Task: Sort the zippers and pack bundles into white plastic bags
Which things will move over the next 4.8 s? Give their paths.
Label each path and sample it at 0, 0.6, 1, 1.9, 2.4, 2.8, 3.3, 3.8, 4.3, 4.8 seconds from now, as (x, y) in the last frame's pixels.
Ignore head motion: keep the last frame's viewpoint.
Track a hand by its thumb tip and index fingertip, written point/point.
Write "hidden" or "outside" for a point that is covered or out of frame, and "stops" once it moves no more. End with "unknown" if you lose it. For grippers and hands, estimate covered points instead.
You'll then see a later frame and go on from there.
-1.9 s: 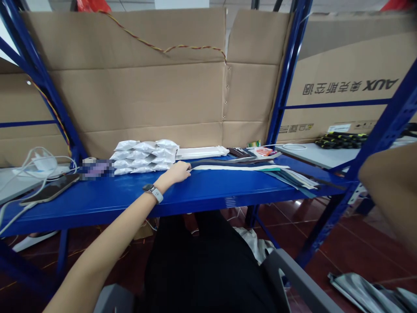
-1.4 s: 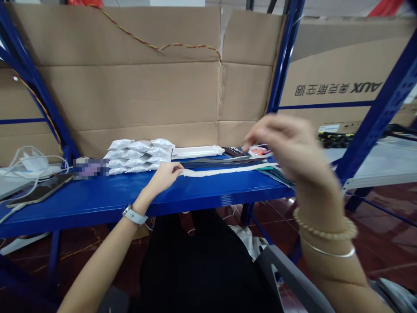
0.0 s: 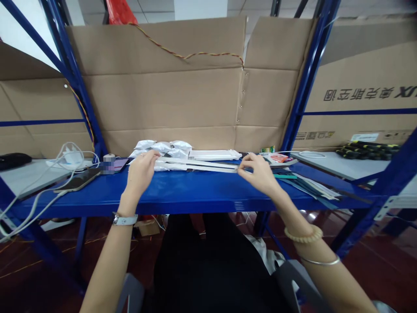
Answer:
cream zipper: (205, 167) (203, 181) (168, 180) (170, 182) (223, 161) (219, 185) stops
navy blue zipper: hidden hidden hidden hidden hidden hidden hidden (248, 170) (250, 179) (250, 183)
left hand: (156, 157)/(161, 156) (155, 162)/(157, 162) (206, 183)/(204, 188) (205, 182)/(202, 185) (160, 167)/(158, 170) (164, 178)/(161, 182) (168, 179)/(168, 180) (180, 180)/(180, 180) (201, 177)/(198, 181) (206, 180)/(204, 187)
right hand: (239, 169)/(240, 174) (255, 171)/(260, 177) (217, 180)/(224, 194) (223, 175)/(237, 175) (287, 152)/(303, 154) unknown

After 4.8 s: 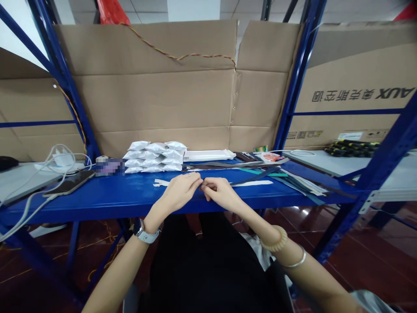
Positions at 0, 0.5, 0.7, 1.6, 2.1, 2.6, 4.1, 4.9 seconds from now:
navy blue zipper: (242, 182) (219, 181) (213, 165) (200, 179) (205, 185) (206, 183) (215, 159) (213, 181)
left hand: (200, 180)/(198, 187) (177, 168)/(174, 175) (143, 160)/(141, 168) (195, 178)/(193, 181) (205, 187)/(208, 189) (205, 185)/(208, 186) (158, 167)/(156, 172) (158, 178)/(157, 179)
right hand: (206, 188)/(204, 193) (224, 173)/(228, 179) (236, 168)/(242, 175) (217, 180)/(217, 189) (208, 185)/(213, 192) (207, 178)/(209, 183) (269, 149)/(274, 159) (237, 165)/(236, 162)

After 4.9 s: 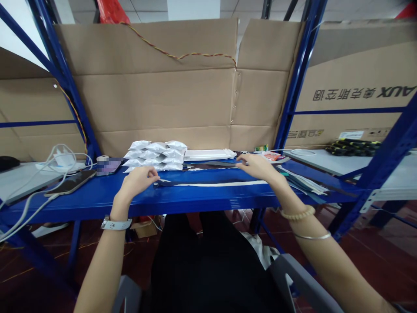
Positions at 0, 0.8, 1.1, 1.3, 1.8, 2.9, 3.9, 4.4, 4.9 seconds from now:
dark brown zipper: hidden (246, 165) (247, 164) (247, 167) (248, 170) (249, 171) (200, 178) (167, 180) (168, 180)
left hand: (158, 178)/(157, 179) (166, 176)/(167, 179) (170, 175)/(171, 178) (180, 171)/(179, 174) (194, 175)/(190, 184) (189, 174)/(184, 181) (177, 172)/(174, 173) (204, 186)/(200, 190) (202, 186)/(200, 188)
right hand: (237, 164)/(236, 161) (205, 164)/(204, 165) (204, 159)/(203, 160) (201, 160)/(201, 162) (203, 181)/(204, 182) (216, 178)/(221, 184) (224, 163)/(227, 180) (206, 183)/(212, 183) (207, 184)/(208, 179)

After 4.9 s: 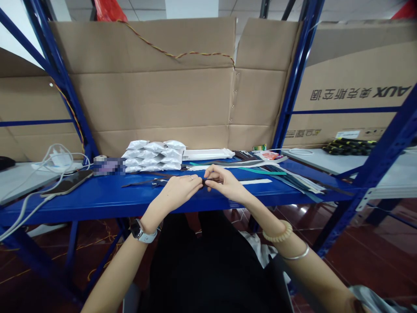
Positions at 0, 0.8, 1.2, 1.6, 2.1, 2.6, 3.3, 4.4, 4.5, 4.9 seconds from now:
dark brown zipper: (166, 180) (210, 161) (210, 172) (208, 182) stops
left hand: (201, 186)/(198, 188) (153, 169)/(150, 174) (157, 177)/(152, 183) (161, 176)/(156, 182) (166, 177)/(165, 181) (175, 178)/(172, 182) (194, 174)/(192, 184) (201, 179)/(198, 180) (202, 179)/(199, 181) (204, 180)/(200, 183)
right hand: (206, 183)/(206, 179) (261, 153)/(263, 148) (264, 161)/(263, 158) (220, 167)/(216, 168) (201, 170)/(201, 172) (205, 154)/(204, 156) (206, 174)/(206, 176) (208, 181)/(215, 188) stops

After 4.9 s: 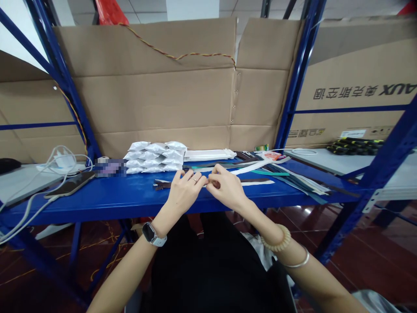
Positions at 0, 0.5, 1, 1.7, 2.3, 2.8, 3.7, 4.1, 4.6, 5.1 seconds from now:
white zipper: (249, 169) (226, 166) (206, 158) (190, 181) (166, 177) stops
left hand: (205, 181)/(202, 184) (180, 167)/(177, 171) (144, 159)/(140, 165) (175, 170)/(177, 170) (206, 182)/(207, 181) (204, 181)/(206, 180) (207, 181)/(202, 183) (204, 180)/(203, 183) (201, 181)/(204, 181) (200, 179)/(204, 181)
right hand: (208, 183)/(214, 190) (238, 163)/(243, 172) (268, 155)/(270, 162) (224, 173)/(228, 180) (209, 178)/(214, 188) (209, 177)/(213, 181) (211, 175)/(212, 170) (211, 175)/(211, 168) (210, 176)/(214, 184) (213, 174)/(216, 181)

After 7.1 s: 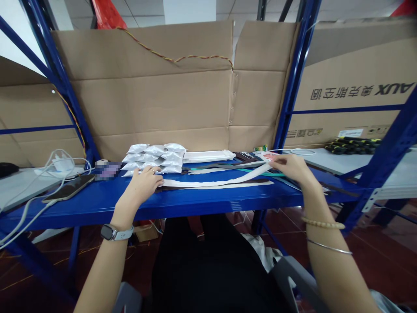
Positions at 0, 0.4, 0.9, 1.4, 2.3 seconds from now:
white zipper: (218, 183) (214, 183) (208, 185) stops
left hand: (161, 180)/(161, 185) (158, 181)/(156, 185) (169, 182)/(169, 181) (179, 184)/(179, 183) (191, 177)/(190, 181)
right hand: (270, 164)/(272, 161) (267, 166)/(268, 164) (211, 167)/(207, 167) (208, 171)/(206, 172) (204, 180)/(205, 181)

